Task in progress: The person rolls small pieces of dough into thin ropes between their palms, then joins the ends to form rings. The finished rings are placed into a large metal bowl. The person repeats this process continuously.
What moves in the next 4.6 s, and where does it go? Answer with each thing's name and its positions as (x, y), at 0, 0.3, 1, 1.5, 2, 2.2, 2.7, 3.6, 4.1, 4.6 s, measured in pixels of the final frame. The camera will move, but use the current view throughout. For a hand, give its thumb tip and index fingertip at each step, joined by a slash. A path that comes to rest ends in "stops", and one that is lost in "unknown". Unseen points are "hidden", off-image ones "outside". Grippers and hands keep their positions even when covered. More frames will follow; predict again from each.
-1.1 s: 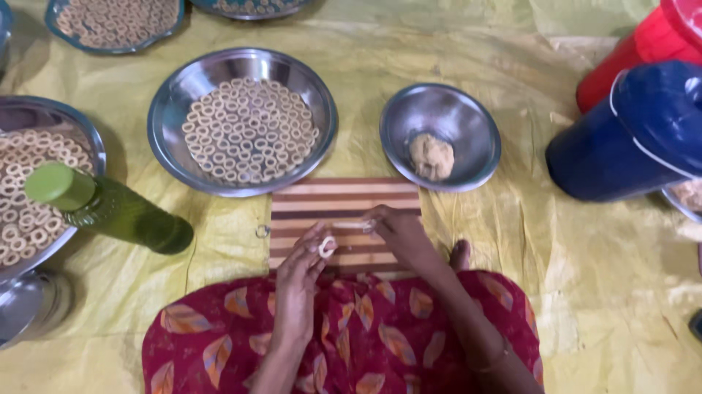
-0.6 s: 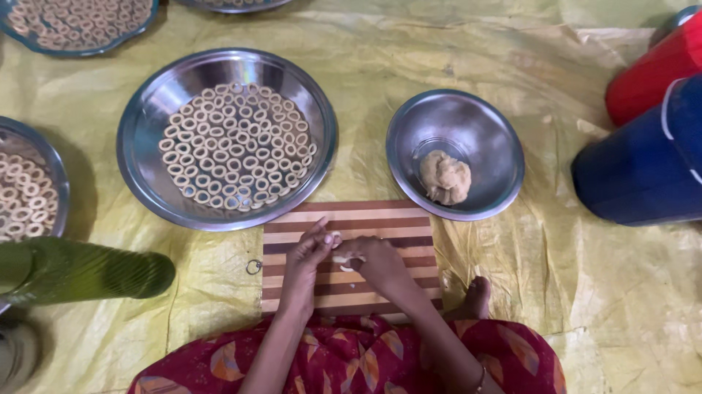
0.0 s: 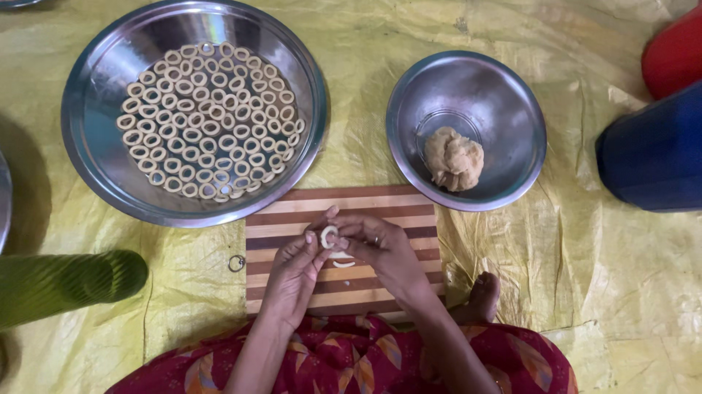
small dough ring: (329, 236) (331, 239) (333, 235) (332, 240) (334, 234) (332, 237) (333, 237) (328, 241) (343, 226) (317, 111)
left hand: (315, 235)/(332, 237) (321, 241)/(323, 231) (321, 244)/(321, 227) (321, 242)/(323, 228) (326, 250)/(320, 225) (326, 248)/(321, 226) (321, 246)/(319, 225) (320, 248)/(314, 226) (316, 236)/(327, 222) (327, 231)/(336, 221)
right hand: (342, 244)/(333, 222) (344, 243)/(337, 227) (347, 242)/(342, 226) (344, 245)/(340, 229) (345, 243)/(341, 222) (344, 244)/(337, 224) (344, 245)/(338, 226) (342, 249)/(336, 229) (355, 233)/(352, 217) (324, 113)/(311, 104)

